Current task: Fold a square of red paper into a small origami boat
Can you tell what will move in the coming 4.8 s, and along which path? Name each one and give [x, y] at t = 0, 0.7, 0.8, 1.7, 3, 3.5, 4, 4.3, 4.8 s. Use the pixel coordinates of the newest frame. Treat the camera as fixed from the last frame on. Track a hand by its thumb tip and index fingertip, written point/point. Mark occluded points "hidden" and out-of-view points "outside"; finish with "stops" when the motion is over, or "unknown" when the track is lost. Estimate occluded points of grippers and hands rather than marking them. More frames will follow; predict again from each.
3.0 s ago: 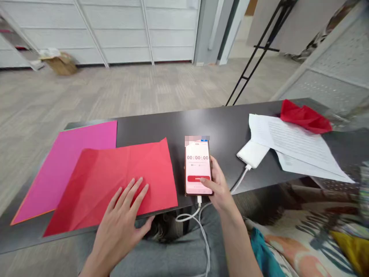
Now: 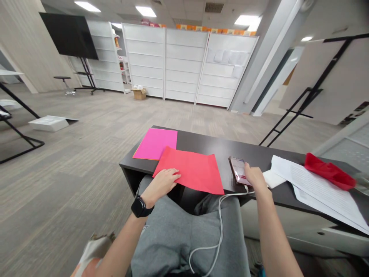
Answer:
red paper sheet: [190, 169] [197, 161] [196, 162] [197, 163] [197, 155] [198, 156] [198, 166] [199, 166] [200, 162]
left hand: [174, 181]/[181, 178] [171, 169]/[172, 167] [172, 167]/[173, 167] [195, 192]/[199, 182] [187, 165]/[190, 158] [188, 166]/[190, 161] [184, 162]/[179, 145] [184, 154]/[181, 147] [179, 166]/[186, 170]

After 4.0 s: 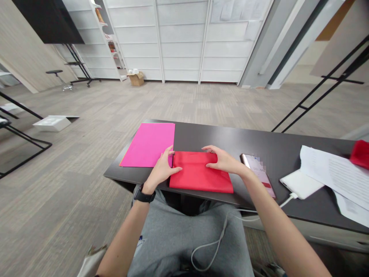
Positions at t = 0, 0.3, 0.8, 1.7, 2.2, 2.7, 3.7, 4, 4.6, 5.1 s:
left hand: [180, 168]/[173, 146] [179, 159]/[175, 148] [172, 176]/[181, 182] [180, 190]/[183, 192] [179, 185]/[183, 187] [199, 181]/[204, 171] [200, 179]/[203, 174] [198, 167]/[203, 157] [196, 164]/[198, 153] [194, 164]/[187, 150]
right hand: [208, 164]/[202, 151] [212, 161]/[206, 155] [221, 184]/[207, 176] [208, 200]/[200, 189] [209, 196]/[202, 184] [208, 196]/[202, 185] [199, 166]/[200, 155] [199, 169]/[199, 155] [206, 167]/[203, 154] [216, 167]/[218, 155]

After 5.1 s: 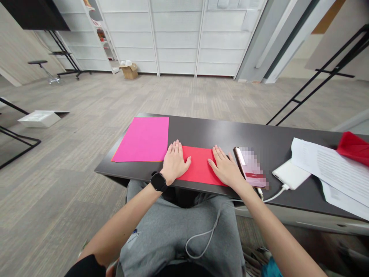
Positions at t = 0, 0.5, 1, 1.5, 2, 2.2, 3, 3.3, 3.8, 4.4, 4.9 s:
red paper sheet: [199, 165] [200, 164] [194, 171] [195, 164] [193, 157] stops
left hand: [188, 157]/[181, 144] [195, 168]/[198, 155] [189, 189]/[197, 185] [178, 174]/[188, 172] [179, 158]/[179, 158] [180, 160]/[176, 149] [179, 160]/[180, 157] [191, 178]/[195, 167] [193, 185]/[197, 172] [193, 187]/[196, 170] [181, 184]/[184, 166]
right hand: [210, 160]/[212, 148] [211, 160]/[214, 149] [211, 189]/[206, 171] [211, 197]/[203, 171] [209, 164]/[207, 157] [210, 164]/[207, 153] [209, 166]/[204, 162] [209, 166]/[204, 163] [205, 171]/[203, 161] [202, 187]/[196, 169] [212, 185]/[203, 171]

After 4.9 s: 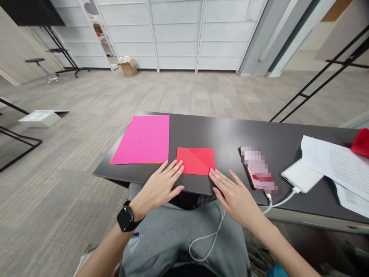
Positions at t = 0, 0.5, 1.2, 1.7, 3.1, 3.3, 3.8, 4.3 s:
red paper sheet: [195, 161] [196, 162] [197, 160] [199, 173] [195, 166] [204, 173] [204, 170] [204, 165]
left hand: [184, 187]/[186, 169] [183, 179]/[179, 161] [184, 164]/[178, 144] [182, 183]/[193, 178] [192, 187]/[198, 183] [182, 185]/[197, 181] [190, 194]/[192, 181] [193, 184]/[196, 180]
right hand: [217, 188]/[207, 174] [216, 187]/[207, 175] [214, 162]/[223, 145] [226, 178]/[222, 180] [219, 200]/[210, 181] [217, 203]/[212, 185] [211, 202]/[205, 176] [213, 189]/[206, 181]

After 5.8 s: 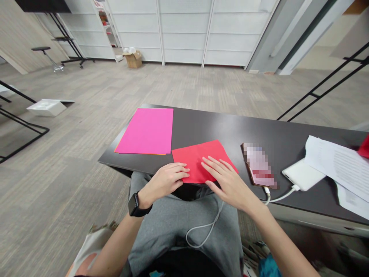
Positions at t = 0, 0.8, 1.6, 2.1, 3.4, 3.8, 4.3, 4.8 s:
left hand: [183, 179]/[190, 178] [191, 161]/[194, 156] [190, 157]/[193, 154] [190, 157]/[193, 154] [193, 178]/[193, 165] stops
right hand: [206, 183]/[199, 166] [209, 175]/[201, 164] [206, 173]/[197, 163] [205, 176]/[197, 164] stops

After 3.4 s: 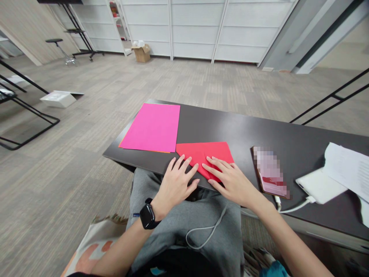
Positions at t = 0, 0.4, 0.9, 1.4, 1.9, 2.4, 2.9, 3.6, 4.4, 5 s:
red paper sheet: [207, 158] [207, 158] [207, 158] [207, 158] [211, 160] [211, 161] [212, 162] [216, 168] [214, 169] [208, 161]
left hand: [197, 179]/[199, 166] [198, 181]/[199, 166] [198, 181]/[199, 164] [198, 181]/[198, 164] [198, 182]/[198, 164] [190, 175]/[192, 157] [197, 178]/[200, 166] [194, 186]/[201, 179] [199, 189]/[199, 176] [197, 180]/[198, 176]
right hand: [211, 179]/[202, 166] [211, 180]/[202, 166] [209, 180]/[202, 162] [208, 180]/[203, 163] [207, 190]/[197, 172] [205, 191]/[197, 173] [206, 191]/[197, 174] [211, 186]/[204, 167] [221, 196]/[205, 176] [214, 171]/[209, 169]

